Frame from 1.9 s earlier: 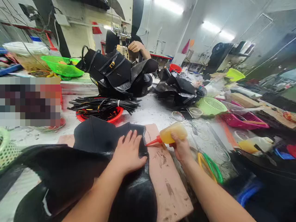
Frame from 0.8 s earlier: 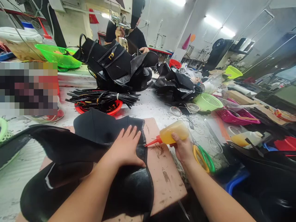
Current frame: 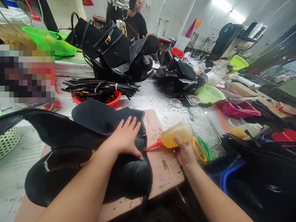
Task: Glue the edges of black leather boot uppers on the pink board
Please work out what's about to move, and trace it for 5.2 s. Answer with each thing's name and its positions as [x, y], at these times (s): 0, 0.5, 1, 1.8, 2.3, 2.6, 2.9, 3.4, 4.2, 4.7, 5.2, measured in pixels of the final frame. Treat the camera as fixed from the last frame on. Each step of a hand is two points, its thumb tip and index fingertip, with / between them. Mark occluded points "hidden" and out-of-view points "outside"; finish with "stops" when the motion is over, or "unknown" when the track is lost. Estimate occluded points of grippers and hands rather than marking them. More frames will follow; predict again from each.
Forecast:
glue squeeze bottle with red nozzle: [176, 136] [178, 143] [184, 151] [188, 150] [214, 166] [206, 160] [203, 163] [227, 168] [252, 178] [247, 168] [217, 144]
black leather boot upper: [90, 150] [90, 150] [92, 146] [92, 148] [100, 150] [102, 172] [84, 190] [87, 193] [120, 142] [108, 151] [99, 163]
right hand: [175, 136]/[175, 130] [178, 142]/[178, 138] [184, 152]/[183, 140] [187, 155]/[185, 139] [234, 171]/[204, 157] [231, 164]/[197, 145] [229, 168]/[191, 146] [253, 176]/[215, 153] [293, 191]/[240, 156] [273, 172]/[237, 154] [231, 148]/[209, 136]

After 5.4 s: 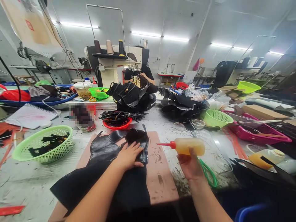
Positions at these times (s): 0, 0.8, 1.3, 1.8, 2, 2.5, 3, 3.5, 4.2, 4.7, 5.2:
glue squeeze bottle with red nozzle: [189, 146] [168, 136] [169, 137] [168, 137] [168, 137] [166, 139] [167, 138] [165, 140] [169, 146] [174, 155] [176, 165]
left hand: [142, 167]/[144, 149] [143, 171]/[143, 145] [143, 170]/[143, 145] [143, 170]/[143, 146] [143, 170]/[143, 146] [144, 170]/[144, 146] [144, 170]/[144, 146] [144, 171]/[145, 146] [144, 176]/[144, 146] [143, 179]/[144, 146] [144, 179]/[145, 145]
right hand: [190, 146]/[186, 142] [163, 137]/[168, 134] [165, 138]/[169, 134] [165, 138]/[169, 134] [164, 138]/[167, 136] [163, 139]/[165, 138] [164, 140]/[168, 135] [161, 142]/[166, 136] [165, 149]/[170, 142] [169, 158]/[173, 152] [171, 167]/[175, 159]

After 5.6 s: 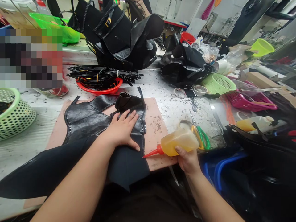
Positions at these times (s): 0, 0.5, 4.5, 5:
glue squeeze bottle with red nozzle: [179, 142] [185, 153] [174, 118] [174, 118]
right hand: [174, 146]/[176, 137] [183, 157]/[184, 146] outside unknown

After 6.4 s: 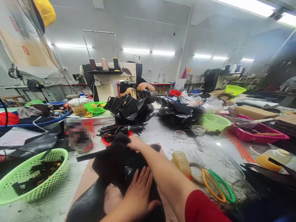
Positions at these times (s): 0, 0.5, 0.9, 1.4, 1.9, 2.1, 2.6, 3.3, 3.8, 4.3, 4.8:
glue squeeze bottle with red nozzle: [181, 165] [181, 165] [186, 164] [194, 147] [179, 138] [173, 137] [171, 138] [171, 139] [170, 141] [173, 146] [174, 150]
black leather boot upper: [120, 182] [120, 181] [122, 178] [121, 176] [122, 173] [121, 171] [121, 171] [122, 171] [120, 174] stops
left hand: [157, 205]/[153, 175] [153, 190]/[152, 163] [155, 188]/[150, 154] [155, 185]/[148, 153] [156, 184]/[149, 153] [155, 183]/[149, 153] [154, 188]/[149, 153] stops
right hand: [125, 147]/[124, 144] [167, 144]/[173, 145] [179, 157]/[184, 157] [199, 145]/[198, 145] [178, 140]/[180, 138] [171, 139]/[173, 138] [169, 139]/[172, 138] [169, 139]/[171, 140] [168, 141]/[171, 142] [171, 146]/[174, 146] [173, 151]/[175, 150]

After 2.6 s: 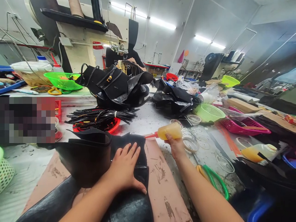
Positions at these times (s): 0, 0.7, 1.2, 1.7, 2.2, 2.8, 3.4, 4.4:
glue squeeze bottle with red nozzle: [169, 131] [169, 132] [168, 136] [171, 142] [174, 148] [177, 156] [180, 170] [192, 192]
black leather boot upper: [99, 176] [100, 175] [98, 180] [100, 181] [99, 182] [96, 183] stops
right hand: [166, 133]/[168, 130] [166, 133]/[167, 132] [165, 135]/[167, 135] [169, 142]/[170, 140] [171, 148]/[172, 146] [174, 157]/[176, 153] [177, 172]/[177, 164] [190, 196]/[188, 176]

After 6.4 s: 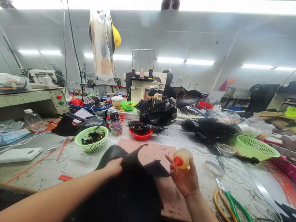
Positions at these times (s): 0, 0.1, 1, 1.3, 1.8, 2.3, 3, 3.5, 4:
glue squeeze bottle with red nozzle: [182, 159] [186, 163] [179, 175] [178, 155] [181, 143] [194, 137] [196, 150] [195, 151] [193, 153]
black leather boot upper: hidden [129, 180] [126, 164] [125, 159] [131, 160] [136, 161] [139, 161] stops
right hand: [187, 157]/[175, 156] [192, 161]/[179, 158] [187, 171]/[167, 169] [184, 152]/[174, 150] [185, 140]/[177, 140] [197, 135]/[190, 134] [192, 149]/[196, 150] [192, 150]/[194, 152] [190, 152]/[195, 152]

